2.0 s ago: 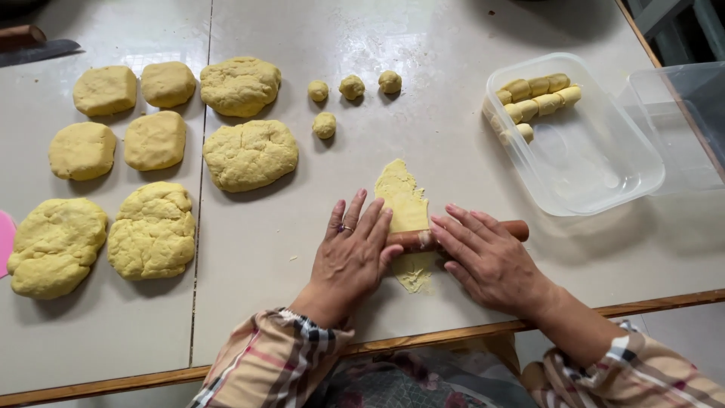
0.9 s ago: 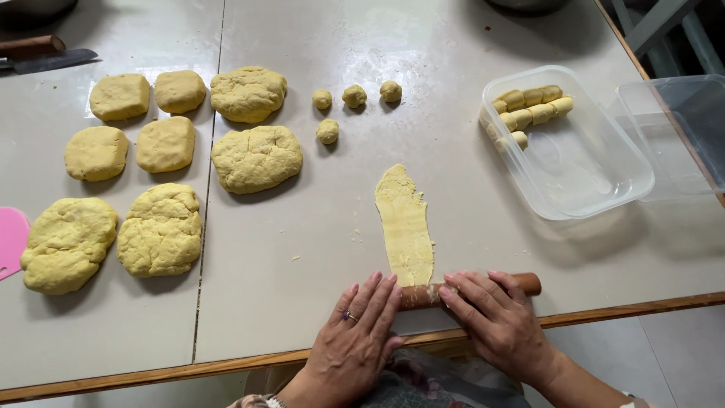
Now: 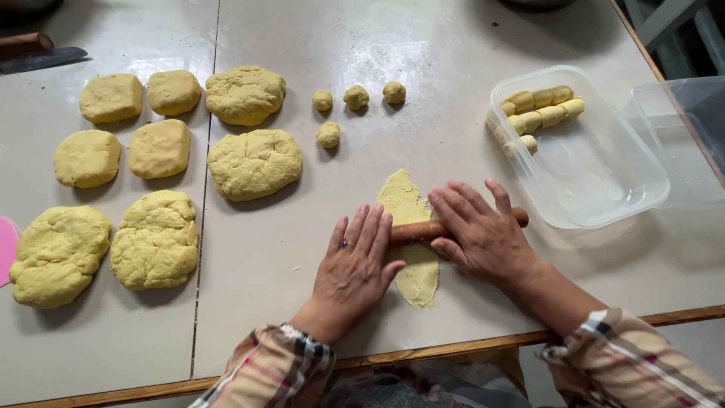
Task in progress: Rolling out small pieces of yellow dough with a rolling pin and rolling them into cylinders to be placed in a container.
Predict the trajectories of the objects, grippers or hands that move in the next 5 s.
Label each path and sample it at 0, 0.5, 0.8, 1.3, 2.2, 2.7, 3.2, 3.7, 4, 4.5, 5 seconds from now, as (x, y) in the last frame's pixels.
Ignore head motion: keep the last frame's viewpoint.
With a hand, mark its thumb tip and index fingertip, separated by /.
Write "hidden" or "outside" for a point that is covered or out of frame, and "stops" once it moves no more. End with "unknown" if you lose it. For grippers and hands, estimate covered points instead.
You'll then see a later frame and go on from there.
wooden rolling pin: (436, 229) (422, 186) (423, 181) (421, 185) (310, 199) stops
small yellow dough strip: (411, 245) (411, 245) (411, 245) (411, 245) (408, 237) (414, 249) (415, 254) (414, 259) (414, 260) stops
left hand: (409, 264)/(389, 215) (394, 169)/(370, 145) (387, 199)/(382, 174) (389, 198)/(385, 177) (303, 234)/(281, 217) (415, 223)/(394, 186) (409, 225)/(397, 184) (399, 236)/(389, 192) (398, 234)/(386, 189) (392, 254)/(391, 211) (406, 256)/(398, 219)
right hand: (430, 247)/(430, 196) (432, 132)/(436, 105) (431, 207)/(422, 177) (434, 247)/(418, 212) (416, 188)/(404, 164) (429, 182)/(413, 157) (418, 202)/(396, 186) (415, 217)/(395, 207) (416, 222)/(398, 203) (427, 240)/(409, 228) (444, 230)/(422, 213)

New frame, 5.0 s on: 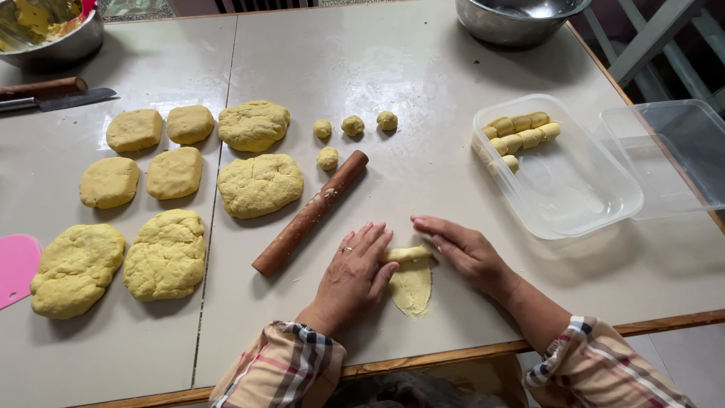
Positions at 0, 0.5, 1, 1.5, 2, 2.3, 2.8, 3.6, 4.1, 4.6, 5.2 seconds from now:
small yellow dough strip: (410, 275) (410, 279) (408, 287) (404, 305) (417, 320) (415, 322) (409, 326) (422, 324) (423, 326) (397, 261) (388, 227)
left hand: (400, 266)/(392, 232) (401, 280)/(393, 244) (404, 299)/(397, 262) (400, 329)/(400, 291) (402, 342)/(398, 305) (411, 340)/(405, 300) (411, 339)/(395, 293) (411, 330)/(408, 317) (411, 329)/(409, 311) (407, 271)/(384, 221) (303, 251)/(290, 219)
right hand: (434, 240)/(414, 225) (421, 267)/(401, 246) (422, 294)/(402, 271) (434, 324)/(409, 302) (448, 322)/(426, 301) (436, 332)/(414, 296) (430, 326)/(405, 286) (455, 311)/(438, 285) (444, 321)/(424, 293) (415, 278)/(402, 261) (391, 251)/(393, 213)

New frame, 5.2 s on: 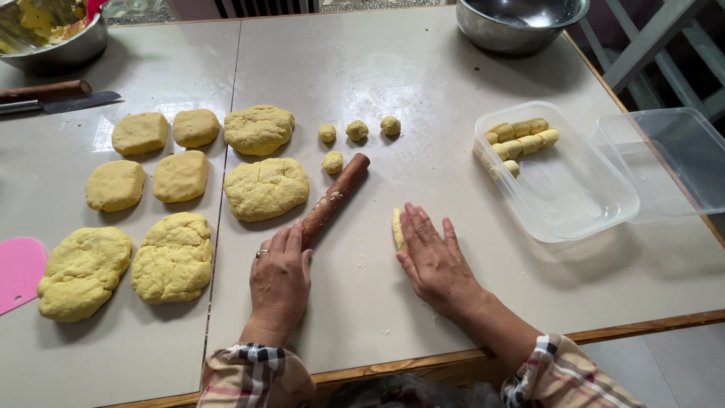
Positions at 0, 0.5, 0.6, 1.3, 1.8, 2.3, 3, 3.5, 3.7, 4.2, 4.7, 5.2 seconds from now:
wooden rolling pin: (318, 218) (412, 229) (414, 232) (406, 247) (397, 246) (410, 215) (498, 192) (509, 183) (523, 183) (502, 193) (514, 191) (495, 202)
left hand: (309, 254)/(297, 223) (376, 257)/(381, 226) (375, 257)/(381, 225) (378, 242)/(375, 244) (420, 235)/(411, 241) (416, 255)/(423, 243) (412, 292)/(446, 242) (420, 303)/(443, 261) (430, 290)/(422, 222) (437, 300)/(404, 209) (423, 279)/(423, 260) (386, 325)/(384, 313)
right hand: (397, 254)/(399, 217) (429, 240)/(422, 205) (435, 236)/(425, 207) (462, 243)/(480, 251) (454, 261)/(467, 260) (452, 252)/(463, 251) (441, 292)/(444, 287) (462, 276)/(458, 278) (465, 297)/(460, 293) (471, 305)/(460, 304) (460, 293)/(459, 292) (465, 296)/(474, 303)

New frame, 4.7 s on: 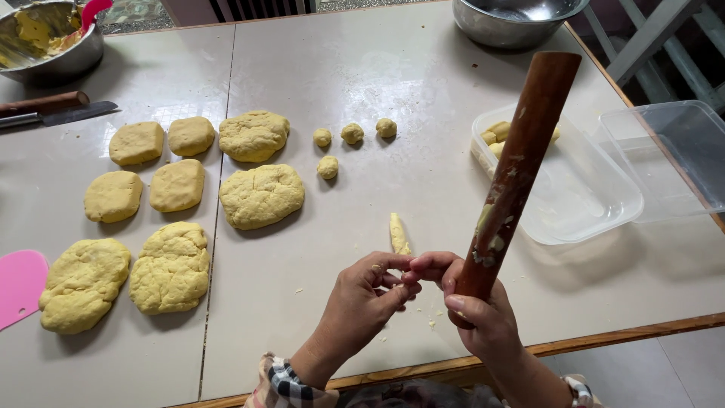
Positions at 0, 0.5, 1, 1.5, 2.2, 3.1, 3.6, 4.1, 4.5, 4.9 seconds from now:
wooden rolling pin: (505, 198) (488, 207) (493, 213) (480, 209) (499, 211) (500, 189) (459, 181) (462, 191) (456, 195) (457, 195)
left hand: (417, 287)/(417, 268) (383, 331)/(381, 319) (428, 300)/(420, 283) (411, 274)/(404, 281) (429, 302)/(427, 274) (425, 295)/(422, 294) (401, 253)/(411, 223) (390, 252)/(387, 242) (396, 257)/(390, 256) (402, 254)/(400, 248)
right hand: (452, 303)/(452, 301) (459, 304)/(469, 311) (460, 310)/(460, 311) (453, 307)/(457, 312) (460, 317)/(457, 314) (449, 298)/(454, 295) (460, 249)/(464, 227) (464, 257)/(466, 238) stops

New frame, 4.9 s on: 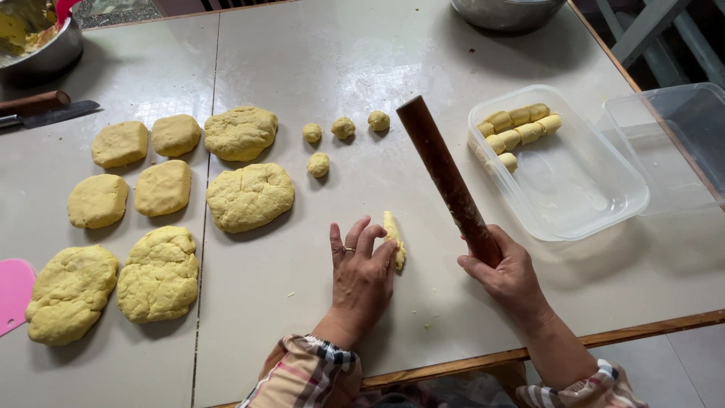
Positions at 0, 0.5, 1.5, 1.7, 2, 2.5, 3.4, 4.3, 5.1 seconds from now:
wooden rolling pin: (453, 190) (411, 242) (402, 231) (401, 222) (397, 207) (397, 206) (406, 244) (417, 281) (401, 242)
left hand: (397, 253)/(395, 248) (375, 238)/(365, 205) (387, 243)/(356, 210) (379, 210)/(352, 187) (369, 177)/(348, 152) (371, 180)/(351, 158) (381, 262)/(362, 223) (395, 354)/(374, 291) (383, 239)/(355, 212)
right hand: (462, 259)/(464, 240) (448, 267)/(446, 235) (401, 240)/(397, 207) (397, 214)/(399, 194) (386, 182)/(386, 167) (384, 180)/(387, 164) (419, 253)/(403, 222) (441, 314)/(427, 284) (411, 225)/(400, 190)

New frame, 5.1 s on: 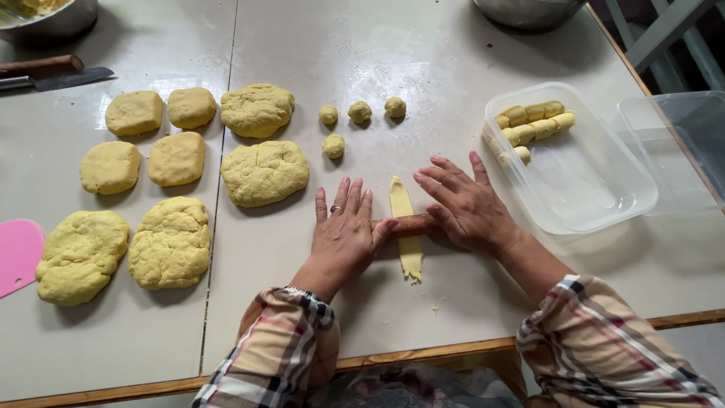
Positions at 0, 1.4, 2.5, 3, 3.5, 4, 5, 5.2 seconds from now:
wooden rolling pin: (413, 226) (404, 173) (414, 199) (413, 191) (412, 205) (418, 220) (428, 261) (432, 270)
left hand: (396, 222)/(368, 196) (395, 157)/(377, 146) (414, 227)/(402, 181) (407, 177)/(398, 183) (398, 175)/(389, 165) (388, 235)/(378, 203) (402, 308)/(394, 257) (402, 326)/(398, 276)
right hand: (427, 208)/(416, 174) (392, 152)/(396, 138) (422, 212)/(413, 168) (422, 204)/(419, 180) (427, 218)/(422, 196) (435, 240)/(421, 218) (446, 276)/(431, 253) (446, 285)/(436, 266)

